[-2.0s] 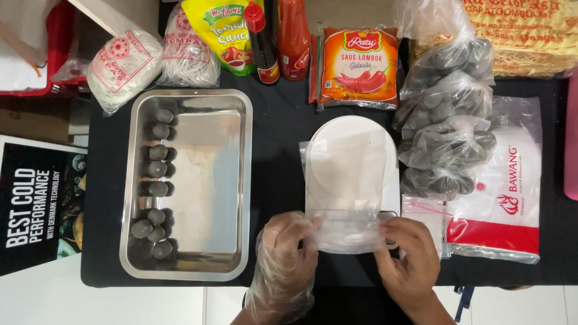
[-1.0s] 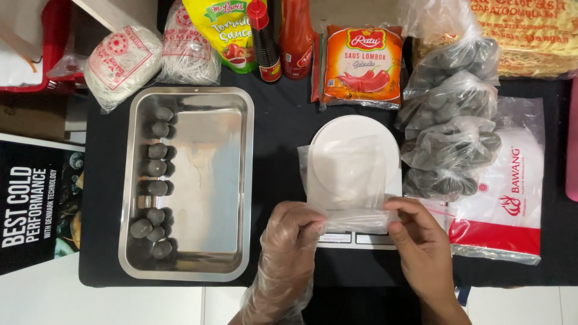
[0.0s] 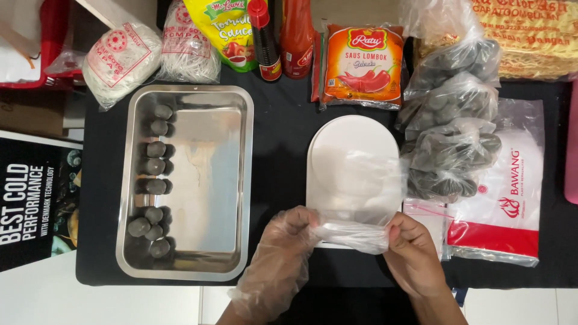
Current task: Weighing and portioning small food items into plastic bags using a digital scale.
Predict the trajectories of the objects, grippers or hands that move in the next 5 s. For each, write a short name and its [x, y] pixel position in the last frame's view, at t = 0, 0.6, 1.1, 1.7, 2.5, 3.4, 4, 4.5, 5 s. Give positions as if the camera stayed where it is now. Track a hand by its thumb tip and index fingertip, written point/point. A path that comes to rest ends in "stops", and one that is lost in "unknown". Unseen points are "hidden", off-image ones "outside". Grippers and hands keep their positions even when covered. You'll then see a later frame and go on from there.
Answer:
clear plastic bag: [358, 208] [347, 199] [356, 221] [351, 215] [362, 210] [349, 206] [360, 216] [353, 223] [331, 197]
left hand: [322, 224]/[316, 229] [328, 236]/[318, 224] [326, 233]/[338, 215] [325, 227]/[336, 230] [315, 226]/[332, 201] [311, 226]/[316, 236] [327, 239]/[344, 235] [343, 244]/[352, 245] [338, 243]/[338, 215]
right hand: [392, 230]/[384, 233] [366, 240]/[381, 226] [365, 238]/[391, 227] [384, 235]/[390, 242] [397, 227]/[401, 204] [366, 241]/[387, 216] [394, 240]/[393, 215] [374, 241]/[376, 229] [344, 256]/[352, 238]

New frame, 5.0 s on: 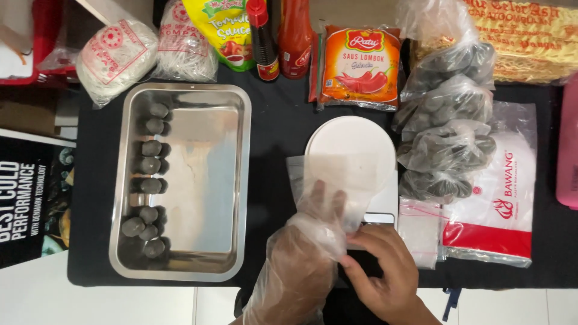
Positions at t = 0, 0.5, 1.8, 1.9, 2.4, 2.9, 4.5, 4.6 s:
clear plastic bag: [330, 199] [342, 216] [323, 195] [328, 192] [364, 197] [352, 207] [356, 162] [356, 162]
left hand: [336, 244]/[336, 216] [342, 235]/[332, 199] [316, 233]/[323, 209] [324, 238]/[331, 210] [341, 265]/[339, 256] [313, 231]/[318, 215] [221, 216]/[216, 228] [199, 219]/[189, 227]
right hand: [342, 257]/[350, 239] [339, 277]/[344, 263] [335, 262]/[345, 254] [341, 258]/[350, 252] [399, 226]/[406, 227] [360, 243]/[391, 242] [402, 210]/[411, 192] [402, 210]/[412, 191]

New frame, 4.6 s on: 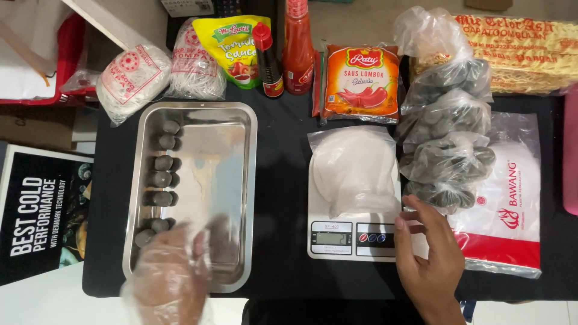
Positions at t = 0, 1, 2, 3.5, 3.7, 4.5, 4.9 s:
clear plastic bag: [355, 173] [361, 203] [354, 209] [347, 197] [347, 211] [356, 205] [374, 211]
dark gray meatball: [162, 261] [162, 261] [162, 261] [162, 261] [327, 191] [340, 184] [352, 196]
left hand: [205, 230]/[195, 238] [190, 250]/[177, 229] [355, 252]/[367, 250] [328, 230]/[328, 228] [317, 228]/[321, 236] [325, 226]/[325, 217] [314, 231]/[319, 222]
right hand: [400, 219]/[409, 201] [394, 220]/[408, 200] [381, 234]/[386, 224] [381, 239]/[380, 228] [383, 236]/[376, 235] [392, 230]/[388, 221] [404, 227]/[404, 210]

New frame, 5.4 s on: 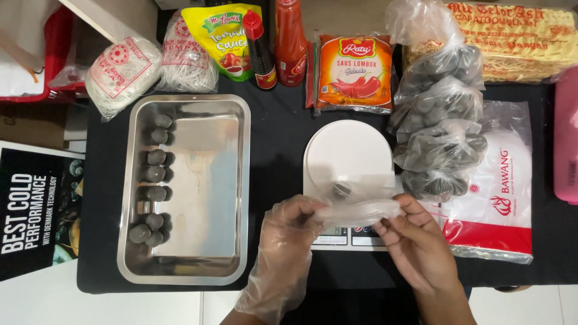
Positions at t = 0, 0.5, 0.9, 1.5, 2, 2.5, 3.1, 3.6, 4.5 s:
clear plastic bag: [356, 200] [357, 213] [360, 217] [354, 191] [355, 182] [355, 178] [355, 171] [355, 177] [352, 173]
dark gray meatball: [340, 190] [341, 208] [353, 205] [335, 187] [339, 172] [337, 162] [334, 150] stops
left hand: [328, 217]/[328, 212] [325, 233]/[323, 219] [340, 234]/[332, 219] [315, 207]/[326, 211] [340, 193]/[320, 187] [326, 183]/[323, 191] [343, 198]/[339, 185] [339, 218]/[359, 195] [330, 203]/[331, 180]
right hand: [391, 218]/[394, 204] [382, 242]/[401, 210] [390, 223]/[403, 221] [390, 211]/[392, 212] [374, 196]/[379, 187] [393, 204]/[371, 192] [379, 188]/[378, 182] [389, 208]/[384, 196] [419, 212]/[422, 203]

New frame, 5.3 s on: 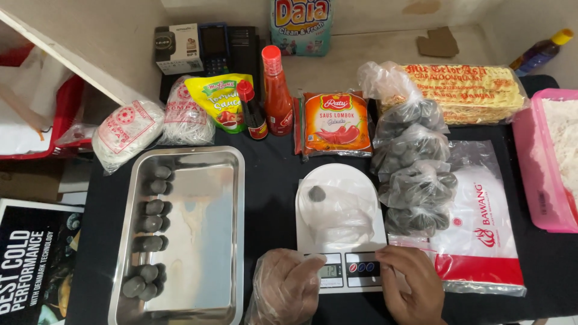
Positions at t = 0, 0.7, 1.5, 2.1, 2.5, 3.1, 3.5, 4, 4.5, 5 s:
clear plastic bag: [337, 214] [337, 214] [337, 214] [337, 214] [337, 214] [337, 214] [335, 213] [339, 206] [338, 209] [340, 199]
left hand: [298, 267]/[318, 256] [292, 264]/[314, 246] [297, 258]/[315, 242] [311, 283]/[322, 261] [184, 274]/[153, 256] [149, 261]/[140, 272] [265, 270]/[268, 242] [358, 223]/[347, 215] [333, 237]/[345, 221] [329, 227]/[331, 211]
right hand: [385, 263]/[380, 257] [382, 264]/[376, 260] [387, 262]/[380, 257] [375, 251]/[383, 232] [367, 238]/[376, 215] [366, 227]/[373, 207] [361, 215]/[356, 199] [368, 213]/[357, 193] [367, 210]/[359, 194] [370, 203]/[363, 195]

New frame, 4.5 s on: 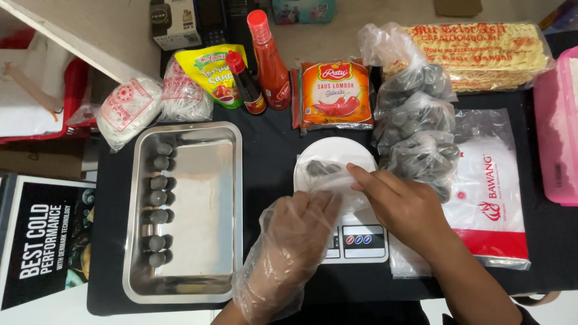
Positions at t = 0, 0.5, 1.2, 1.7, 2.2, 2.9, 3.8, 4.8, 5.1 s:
clear plastic bag: [332, 183] [335, 173] [333, 187] [338, 189] [338, 187] [343, 193] stops
left hand: [326, 211]/[338, 195] [324, 202]/[326, 185] [326, 215]/[329, 201] [358, 234]/[338, 209] [347, 211]/[338, 195] [351, 234]/[355, 213] [223, 236]/[228, 216] [165, 247]/[148, 245] [171, 250]/[171, 238]
right hand: [359, 184]/[350, 168] [361, 176]/[353, 169] [363, 190]/[361, 184] [373, 185]/[356, 174] [379, 190]/[351, 183] [385, 189]/[358, 185] [410, 179]/[388, 182] [375, 188]/[371, 177] [368, 179]/[364, 169]

